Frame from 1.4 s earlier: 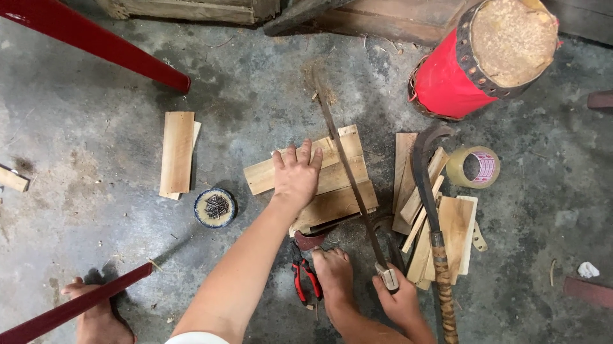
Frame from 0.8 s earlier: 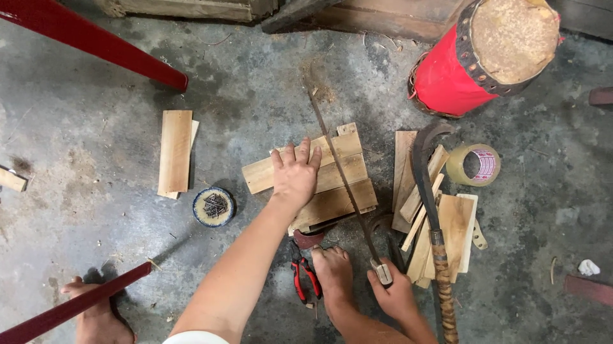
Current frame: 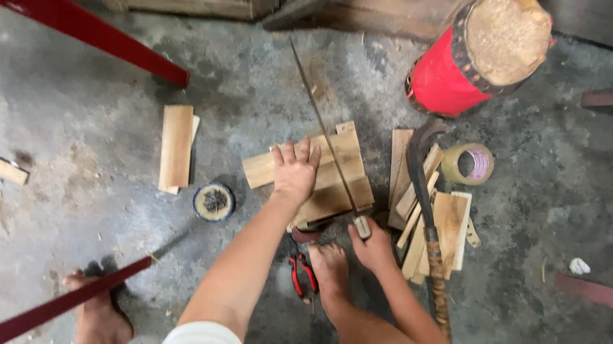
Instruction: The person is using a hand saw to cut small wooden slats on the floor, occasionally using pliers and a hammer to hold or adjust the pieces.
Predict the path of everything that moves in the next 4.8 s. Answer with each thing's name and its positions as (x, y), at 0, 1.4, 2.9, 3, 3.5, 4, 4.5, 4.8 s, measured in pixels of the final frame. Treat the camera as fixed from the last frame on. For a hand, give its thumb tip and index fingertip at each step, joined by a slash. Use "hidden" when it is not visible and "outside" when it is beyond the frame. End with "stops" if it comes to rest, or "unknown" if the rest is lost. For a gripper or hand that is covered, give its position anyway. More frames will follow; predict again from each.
hand saw: (330, 146) (346, 187) (343, 189) (345, 186) (346, 190) (337, 168) (345, 181) (432, 163)
light wooden slat: (285, 161) (288, 160) (285, 166) (285, 161) (286, 162) (285, 163) (277, 172) (284, 179)
left hand: (309, 164)/(319, 149) (309, 172)/(317, 149) (309, 174)/(316, 152) (308, 171)/(315, 150) (308, 171)/(315, 149) (308, 170)/(314, 147) (309, 173)/(309, 140) (300, 173)/(275, 137)
right hand: (350, 231)/(358, 226) (359, 264)/(366, 254) (358, 263)/(367, 253) (360, 267)/(370, 256) (361, 270)/(371, 256) (367, 252)/(377, 239) (372, 271)/(369, 271) (415, 279)/(403, 257)

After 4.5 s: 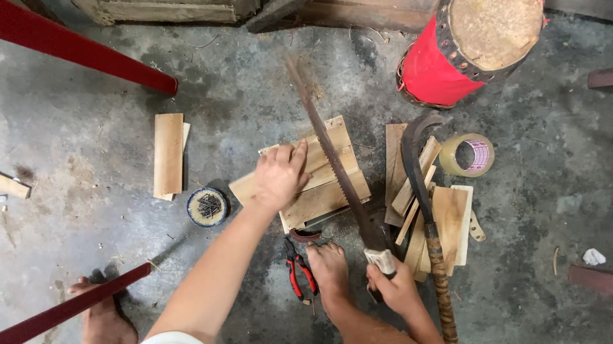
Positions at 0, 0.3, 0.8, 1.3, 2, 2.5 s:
hand saw: (343, 179) (429, 158) (373, 171) (377, 155) (372, 158) (372, 158)
light wooden slat: (271, 173) (278, 180) (275, 185) (275, 267) (256, 273) (265, 266)
left hand: (304, 173)/(301, 139) (293, 173)/(267, 138) (301, 183)/(300, 146) (268, 239)/(291, 239) (240, 243)/(267, 239) (243, 230)/(288, 237)
right hand: (371, 269)/(369, 270) (413, 278)/(401, 255) (394, 279)/(387, 264) (381, 258)/(402, 241) (308, 171)/(329, 131) (310, 178)/(329, 150)

